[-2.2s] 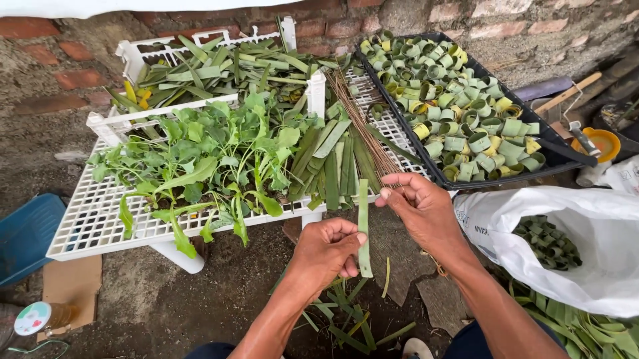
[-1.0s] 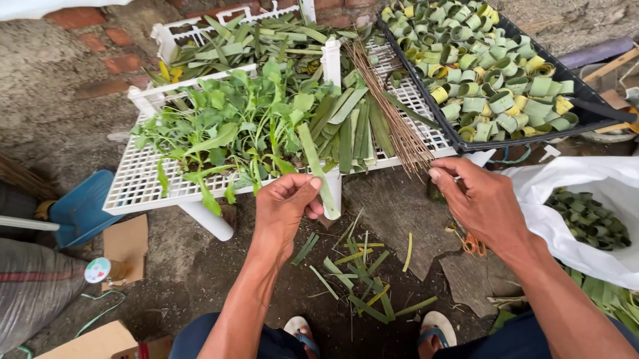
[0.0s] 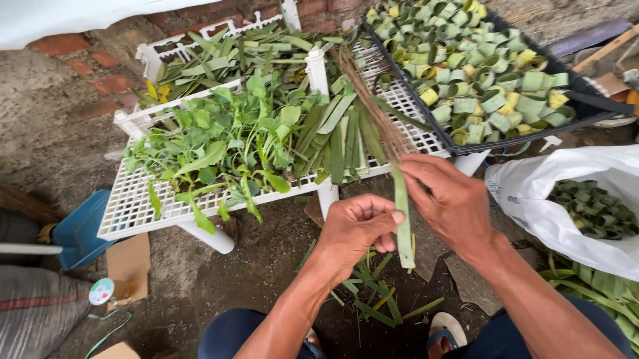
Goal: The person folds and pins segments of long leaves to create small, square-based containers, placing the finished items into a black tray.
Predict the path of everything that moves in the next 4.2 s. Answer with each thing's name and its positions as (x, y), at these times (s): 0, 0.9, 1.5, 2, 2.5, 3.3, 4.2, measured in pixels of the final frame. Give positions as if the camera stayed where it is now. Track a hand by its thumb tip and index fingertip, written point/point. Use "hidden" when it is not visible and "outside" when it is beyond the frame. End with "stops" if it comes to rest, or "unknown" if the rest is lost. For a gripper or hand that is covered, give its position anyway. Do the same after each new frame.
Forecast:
narrow pale green leaf strip: (402, 216) (379, 206) (386, 194) (385, 204) (374, 203) (369, 188) (375, 189)
left hand: (401, 218)/(401, 217) (361, 197)/(369, 190) (367, 200)/(384, 187) (390, 214)/(384, 211) (373, 207)/(376, 206) (369, 195)/(366, 181) (367, 204)/(378, 188)
right hand: (410, 176)/(398, 171) (385, 206)/(384, 193) (386, 200)/(384, 191) (393, 207)/(392, 198) (399, 183)/(382, 187) (398, 202)/(387, 185) (388, 207)/(382, 192)

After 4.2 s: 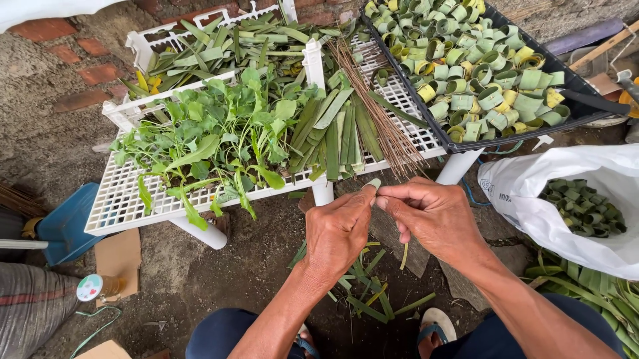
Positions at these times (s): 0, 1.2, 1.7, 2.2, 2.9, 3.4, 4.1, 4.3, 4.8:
narrow pale green leaf strip: (372, 186) (382, 206) (383, 204) (373, 196) (367, 190) (366, 196) (349, 190) (340, 196) hidden
thin brown stick pin: (376, 198) (389, 210) (388, 209) (379, 203) (378, 205) (378, 207) (398, 189) hidden hidden
left hand: (364, 201)/(376, 185) (376, 215)/(384, 208) (375, 212)/(382, 207) (369, 206)/(374, 201) (366, 202)/(374, 198) (364, 210)/(369, 211) (345, 206)/(353, 200) (337, 209)/(341, 203) (434, 86)/(439, 86)
right hand: (385, 205)/(379, 190) (396, 207)/(383, 206) (393, 206)/(385, 206) (386, 203)/(375, 196) (378, 200)/(371, 193) (375, 214)/(373, 211) (403, 184)/(396, 182) (401, 195)/(390, 199) (432, 223)/(421, 224)

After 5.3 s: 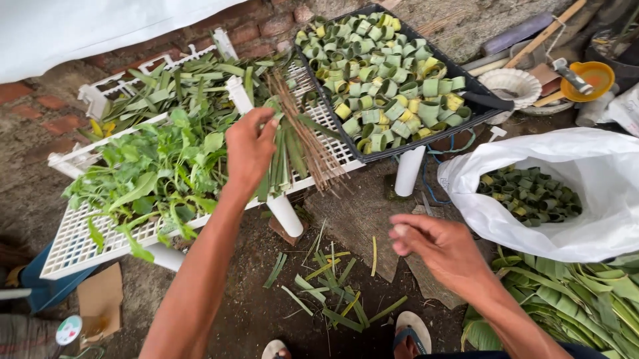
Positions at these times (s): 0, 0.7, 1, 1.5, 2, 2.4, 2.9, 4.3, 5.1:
olive green leaf strip: hidden hidden hidden (284, 146) (259, 135) (288, 143) (257, 175) (247, 187) (262, 222)
broad grey-green leaf strip: hidden hidden hidden (282, 149) (250, 133) (281, 143) (233, 177) (219, 178) (233, 188)
left hand: (274, 122)/(275, 109) (279, 177)/(275, 168) (291, 184)/(275, 178) (269, 176)/(270, 179) (249, 166)/(255, 161) (280, 180)/(284, 176) (246, 168)/(265, 165) (248, 183)/(255, 177) (268, 208)/(276, 203)
right hand: (404, 235)/(393, 224) (359, 203)/(345, 198) (338, 190)/(320, 186) (331, 153)/(316, 157) (309, 169)/(304, 172) (283, 172)/(286, 172) (268, 209)/(272, 210) (290, 210)/(290, 225) (294, 186)/(286, 181)

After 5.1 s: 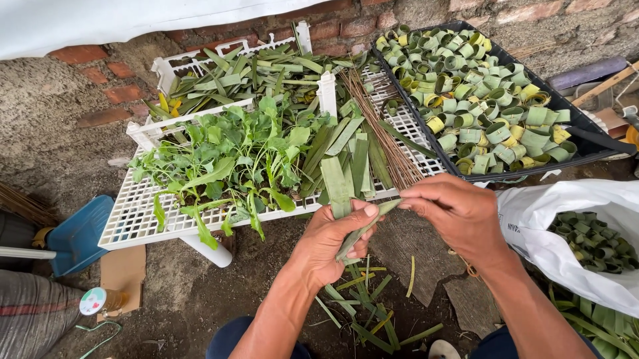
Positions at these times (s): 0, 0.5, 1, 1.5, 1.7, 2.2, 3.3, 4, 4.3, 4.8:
olive green leaf strip: (364, 228) (406, 207) (393, 215) (394, 219) (392, 217) (388, 215) (385, 200) (378, 204) (383, 207) (376, 209)
broad grey-green leaf strip: (336, 187) (355, 195) (367, 205) (348, 197) (355, 198) (359, 200) (368, 215) (355, 206) (373, 225) (357, 222)
left hand: (374, 214)/(379, 210) (387, 216)/(390, 216) (382, 219)/(388, 196) (394, 215)/(390, 203) (395, 225)/(382, 215) (385, 225)/(383, 221) (375, 210)/(381, 202) (370, 214)/(375, 207) (374, 218)/(384, 208) (367, 216)/(375, 211)
right hand: (407, 197)/(401, 190) (412, 198)/(405, 183) (395, 215)/(396, 201) (395, 215)/(394, 210) (397, 211)/(397, 204) (396, 211)/(393, 202) (392, 219)/(386, 206) (393, 223)/(388, 209) (390, 224)/(384, 210) (387, 223)/(379, 214)

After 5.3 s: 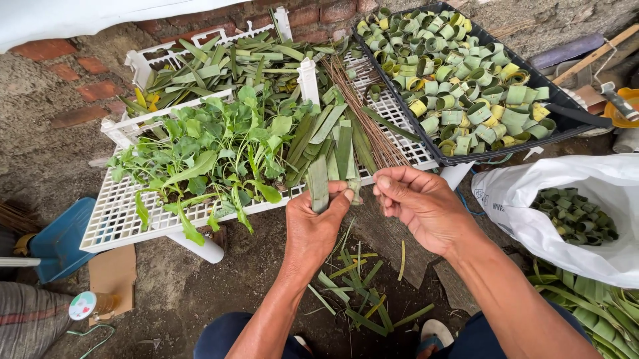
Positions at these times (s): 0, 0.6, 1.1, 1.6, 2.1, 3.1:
broad grey-green leaf strip: (318, 185) (313, 184) (328, 195) (332, 197) (338, 199) (333, 198)
thin brown stick pin: (373, 181) (363, 188) (358, 195) stops
right hand: (380, 182)/(371, 175) (377, 188)/(384, 180) (370, 203)/(359, 190) (374, 202)/(361, 185) (370, 200)/(355, 184) (366, 196)/(361, 184)

